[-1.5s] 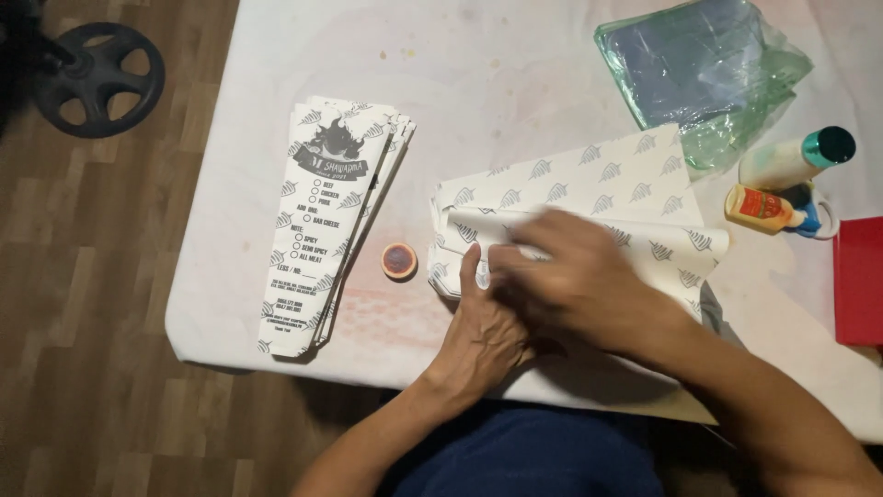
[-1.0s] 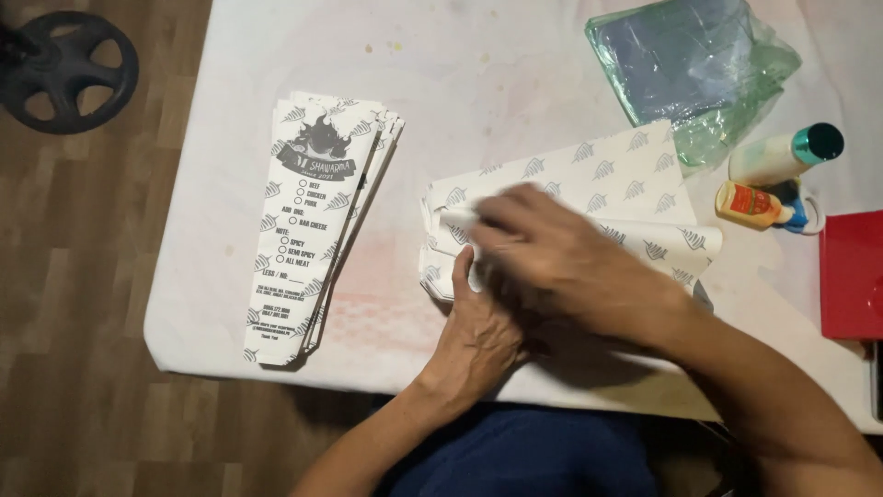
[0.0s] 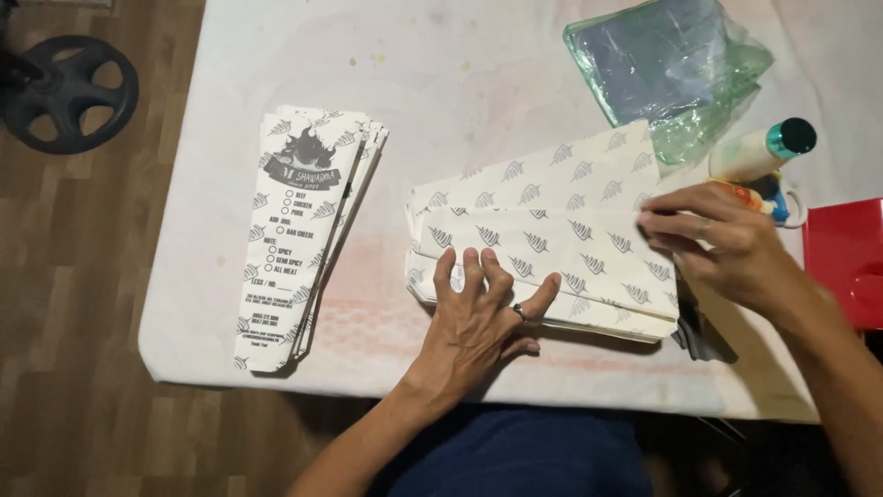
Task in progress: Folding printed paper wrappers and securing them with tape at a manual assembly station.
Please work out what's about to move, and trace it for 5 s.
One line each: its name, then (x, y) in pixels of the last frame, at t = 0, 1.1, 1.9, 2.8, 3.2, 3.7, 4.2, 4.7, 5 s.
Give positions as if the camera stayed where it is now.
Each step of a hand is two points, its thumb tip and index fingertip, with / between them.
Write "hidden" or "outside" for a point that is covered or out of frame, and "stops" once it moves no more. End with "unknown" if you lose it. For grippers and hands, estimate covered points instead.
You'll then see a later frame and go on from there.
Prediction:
small round orange cap: (648, 211) hidden (702, 245) stops
printed paper shawarma wrapper: (552, 265) (569, 273) (553, 265) (288, 224) (294, 227) (295, 237) stops
printed paper shawarma wrapper: (552, 185) (552, 185) (552, 185) (552, 185) (552, 185) (545, 232) stops
left hand: (536, 349)/(554, 276) (539, 347)/(550, 281) (501, 277)/(519, 257) (321, 288)/(254, 264) (334, 288)/(261, 254) (448, 300)/(418, 236) (446, 305)/(426, 253) (441, 297)/(426, 260) (443, 299)/(428, 259)
right hand: (653, 250)/(643, 222) (411, 234)/(403, 234) (694, 253)/(700, 233) (611, 309)/(611, 289) (571, 313)/(579, 297) (614, 336)/(642, 267) (612, 334)/(645, 282) (559, 314)/(558, 303) (559, 312)/(560, 303)

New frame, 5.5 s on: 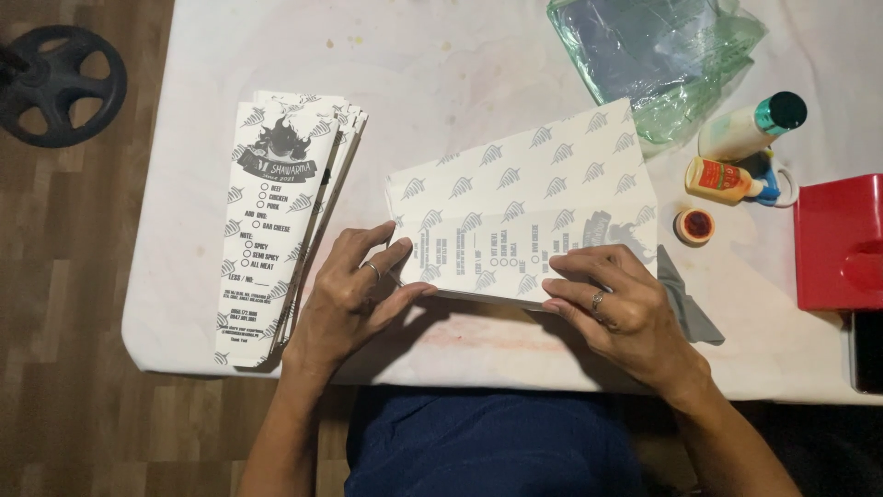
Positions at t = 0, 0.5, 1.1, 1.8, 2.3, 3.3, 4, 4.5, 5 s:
left hand: (428, 287)/(409, 248) (429, 285)/(408, 245) (431, 282)/(408, 246) (433, 269)/(411, 244) (429, 276)/(425, 271) (420, 262)/(405, 272) (422, 260)/(402, 274) (418, 257)/(401, 272) (449, 287)/(453, 276)
right hand: (544, 298)/(540, 289) (546, 296)/(541, 290) (544, 297)/(544, 287) (543, 292)/(540, 287) (534, 296)/(535, 295) (493, 276)/(496, 275) (495, 273)/(497, 269) (494, 272)/(501, 271) (492, 272)/(504, 270)

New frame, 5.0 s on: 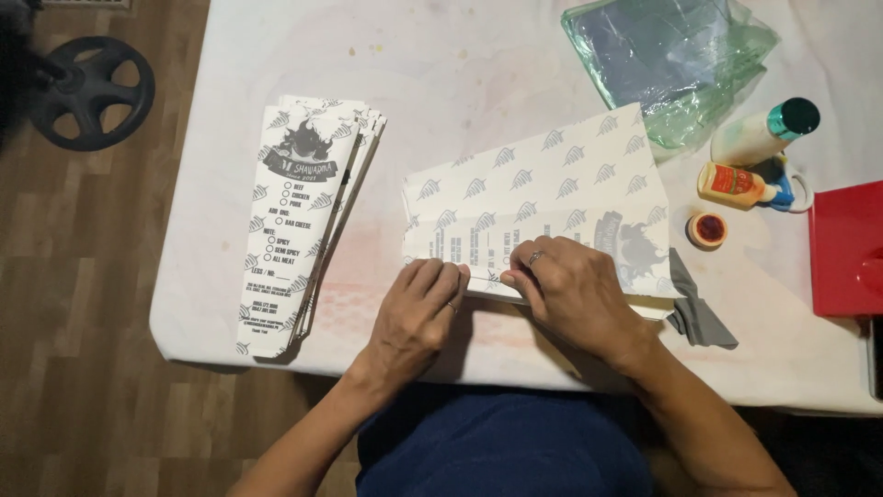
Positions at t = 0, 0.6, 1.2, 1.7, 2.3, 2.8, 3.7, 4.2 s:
small round orange cap: (706, 231) (706, 231) (706, 231) (706, 231) (711, 230) (667, 249) (565, 291) (479, 275)
left hand: (464, 284)/(468, 274) (493, 329)/(505, 279) (455, 309)/(529, 279) (442, 314)/(526, 280) (446, 321)/(527, 281) (444, 318)/(523, 280) (498, 353)/(509, 266) (507, 313)/(488, 265)
right hand: (506, 271)/(518, 269) (550, 280)/(554, 275) (589, 286)/(602, 287) (599, 290)/(616, 285) (692, 238)/(716, 235) (626, 324)/(615, 288) (556, 318)/(558, 271) (526, 302)/(533, 283)

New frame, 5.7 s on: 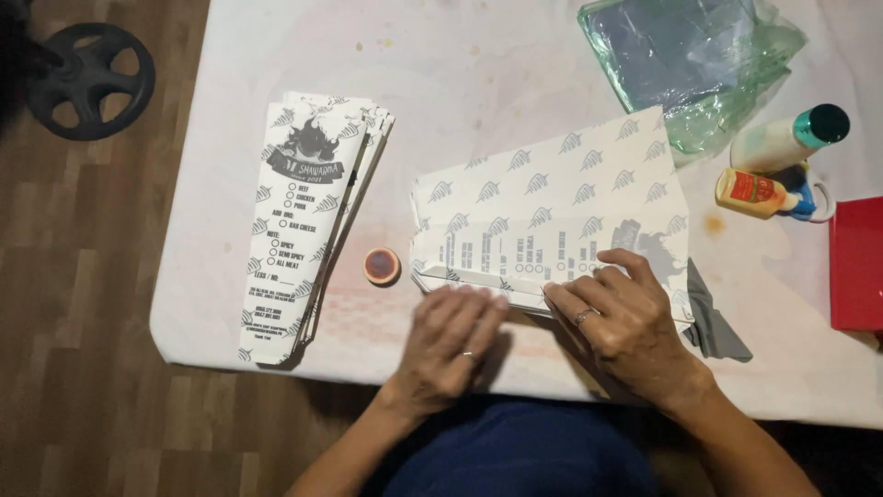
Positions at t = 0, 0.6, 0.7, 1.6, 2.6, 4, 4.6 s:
printed paper shawarma wrapper: (555, 221) (551, 218) (551, 220) (551, 246) (560, 256) (557, 257) (569, 253)
left hand: (505, 332)/(503, 304) (543, 325)/(522, 271) (546, 323)/(524, 270) (541, 310)/(517, 273) (470, 255)/(478, 252) (502, 285)/(524, 260) (508, 298)/(512, 307)
right hand: (556, 297)/(551, 286) (551, 266)/(555, 272) (553, 197)/(571, 211) (537, 274)/(542, 269) (622, 295)/(623, 297) (651, 313)/(615, 295) (372, 293)/(365, 283)

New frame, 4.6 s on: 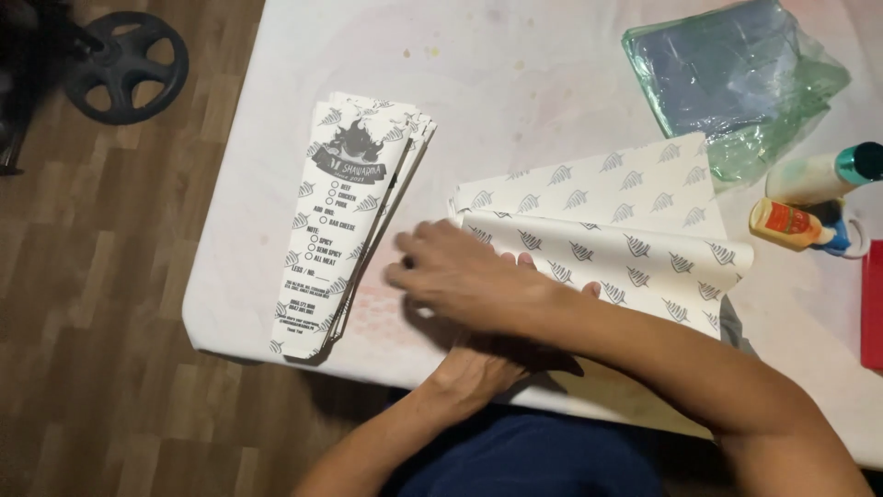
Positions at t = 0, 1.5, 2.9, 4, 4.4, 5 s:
printed paper shawarma wrapper: (600, 266) (591, 272) (559, 209) (347, 209) stops
printed paper shawarma wrapper: (600, 191) (600, 191) (600, 191) (600, 191) (596, 239) (598, 236)
left hand: (534, 306)/(536, 315) (576, 368)/(594, 287) (544, 256)/(484, 242) (403, 252)/(352, 213) (529, 301)/(531, 281) (537, 297)/(535, 283)
right hand: (408, 290)/(402, 278) (528, 240)/(517, 222) (772, 269)/(783, 250) (608, 325)/(612, 307) (610, 323)/(613, 306) (624, 323)/(623, 312)

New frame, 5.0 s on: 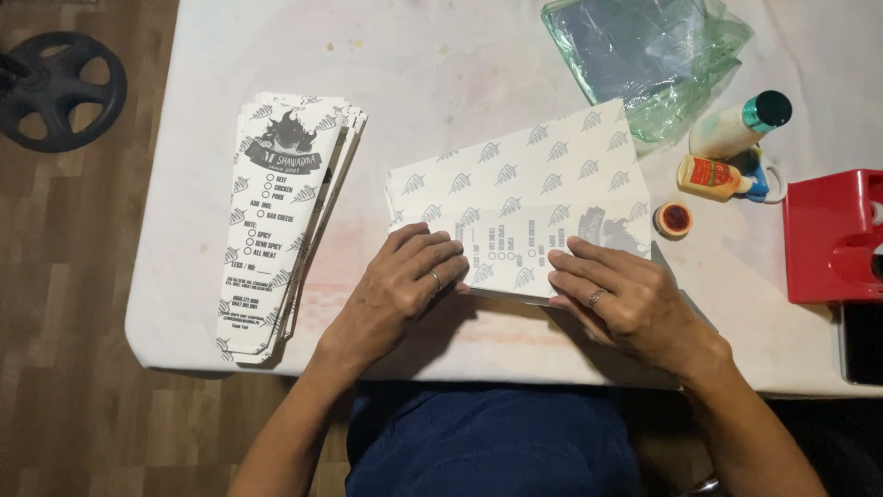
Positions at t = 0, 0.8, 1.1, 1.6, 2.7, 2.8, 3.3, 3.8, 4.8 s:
left hand: (471, 278)/(468, 264) (472, 269)/(466, 268) (475, 275)/(466, 271) (417, 271)/(413, 272) (420, 257)/(407, 272) (415, 257)/(406, 266) (442, 296)/(456, 270) (491, 342)/(500, 278) (440, 309)/(517, 280)
right hand: (554, 292)/(553, 281) (537, 297)/(537, 283) (490, 286)/(493, 286) (491, 281)/(501, 286) (496, 270)/(501, 265) (495, 270)/(502, 266) (518, 278)/(528, 275) (530, 278)/(534, 269) (574, 280)/(589, 277)

